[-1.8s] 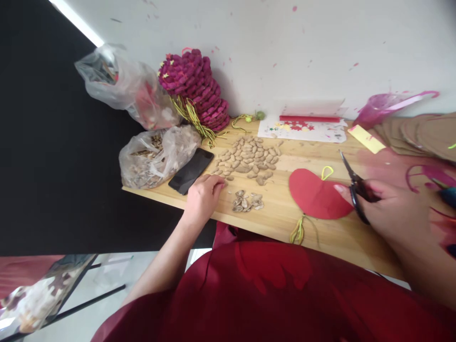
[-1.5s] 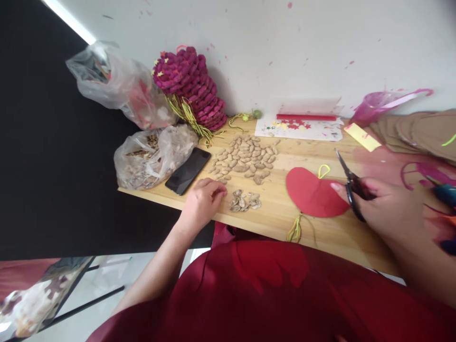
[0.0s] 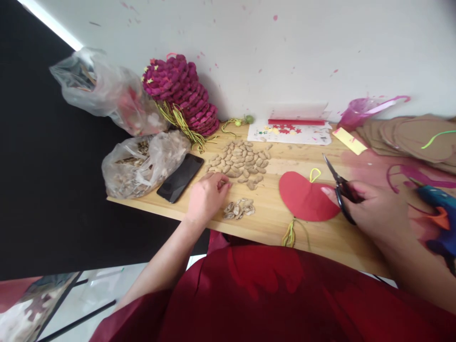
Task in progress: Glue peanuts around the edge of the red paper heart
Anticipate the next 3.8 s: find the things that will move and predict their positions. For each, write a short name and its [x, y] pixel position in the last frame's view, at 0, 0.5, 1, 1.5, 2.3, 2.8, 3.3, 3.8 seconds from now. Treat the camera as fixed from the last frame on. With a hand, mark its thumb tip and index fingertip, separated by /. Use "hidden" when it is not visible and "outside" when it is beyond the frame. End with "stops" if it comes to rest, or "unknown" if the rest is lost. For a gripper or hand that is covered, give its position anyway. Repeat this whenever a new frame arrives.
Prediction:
left hand: [226, 185]/[227, 182] [228, 203]/[232, 200] [227, 196]/[228, 191] [222, 191]/[223, 185] [226, 190]/[230, 185] [227, 193]/[229, 188] [237, 209]/[240, 205] [218, 200]/[219, 197]

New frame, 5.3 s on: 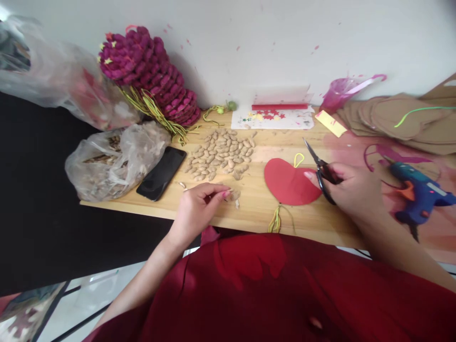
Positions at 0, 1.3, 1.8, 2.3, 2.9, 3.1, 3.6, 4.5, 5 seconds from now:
left hand: [229, 192]/[231, 191] [222, 176]/[219, 183] [212, 173]/[210, 178] [218, 173]/[221, 172] [232, 196]/[233, 195] [221, 183]/[222, 181] [215, 177]/[222, 174] [212, 189]/[218, 186] [235, 204]/[243, 191]

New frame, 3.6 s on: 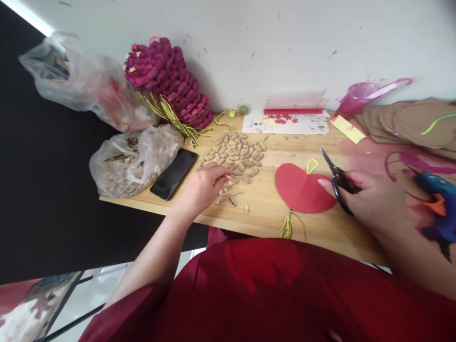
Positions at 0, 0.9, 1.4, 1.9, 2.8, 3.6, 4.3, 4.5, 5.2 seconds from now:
black-handled scissors: [337, 177] [337, 176] [338, 175] [352, 168] [344, 165] stops
left hand: [225, 179]/[232, 178] [222, 191]/[228, 189] [245, 208]/[253, 195] [253, 201]/[257, 184] [256, 199]/[259, 188] [191, 197]/[197, 189] [183, 193]/[192, 183] [192, 195]/[198, 183] [193, 197]/[200, 186]
right hand: [321, 180]/[333, 186] [322, 181]/[334, 187] [321, 180]/[333, 187] [341, 175]/[354, 183] [350, 166]/[351, 164] [275, 148]/[280, 136] [269, 161]/[272, 149] [269, 162]/[272, 148] [270, 152]/[271, 143]

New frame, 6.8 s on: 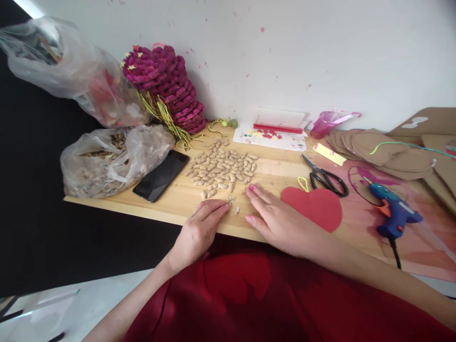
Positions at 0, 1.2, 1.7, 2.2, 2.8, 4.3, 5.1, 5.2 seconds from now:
red paper heart with yellow tassel: [312, 208] [312, 208] [312, 208] [312, 208] [312, 208] [290, 198] stops
small bunch of peanut shell scraps: [234, 205] [216, 218] [206, 232] [200, 241] hidden hidden hidden hidden
left hand: [218, 217]/[232, 207] [214, 217]/[230, 223] unknown
right hand: [246, 217]/[244, 192] [210, 193]/[202, 216] [189, 229]/[192, 268] [271, 188]/[263, 190] [266, 177]/[270, 161] [274, 191]/[273, 176] [287, 180]/[281, 178] [287, 180]/[281, 179]

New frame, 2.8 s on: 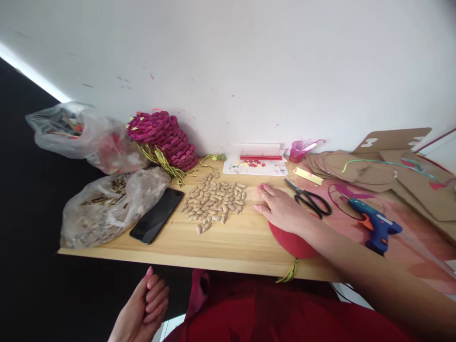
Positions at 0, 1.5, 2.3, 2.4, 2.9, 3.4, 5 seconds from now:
red paper heart with yellow tassel: [296, 235] [280, 223] stops
left hand: [156, 267]/[150, 287] [134, 119]/[132, 106] [204, 170]/[206, 171] [204, 170]/[206, 171] [204, 169]/[207, 170] [205, 169]/[207, 170] [195, 165]/[196, 166]
right hand: [255, 204]/[258, 188] [264, 217]/[262, 202] [273, 206]/[268, 205] [273, 206]/[268, 205] [273, 206]/[268, 206] [274, 206]/[270, 206] [275, 204]/[272, 205]

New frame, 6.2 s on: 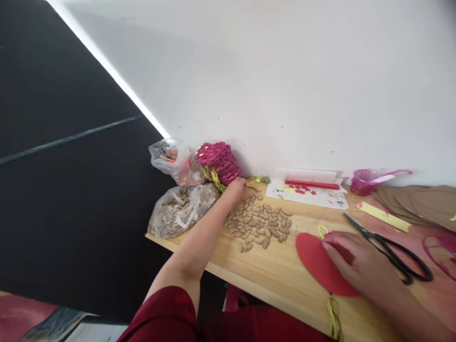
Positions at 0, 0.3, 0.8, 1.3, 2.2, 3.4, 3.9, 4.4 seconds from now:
red paper heart with yellow tassel: [332, 264] [332, 264] [330, 266] [327, 265] [325, 249] stops
left hand: [248, 187]/[247, 184] [170, 149]/[175, 147] [217, 209]/[218, 204] [243, 256]/[246, 252] [266, 256]/[276, 252] [324, 255]/[331, 246] [323, 253]/[330, 247] [322, 248]/[329, 242]
right hand: [325, 242]/[324, 241] [325, 243]/[324, 241] [356, 253]/[354, 248] [333, 316]/[333, 261] [355, 247]/[352, 247] [401, 227]/[399, 231] [422, 239]/[418, 242] [396, 260]/[403, 258]

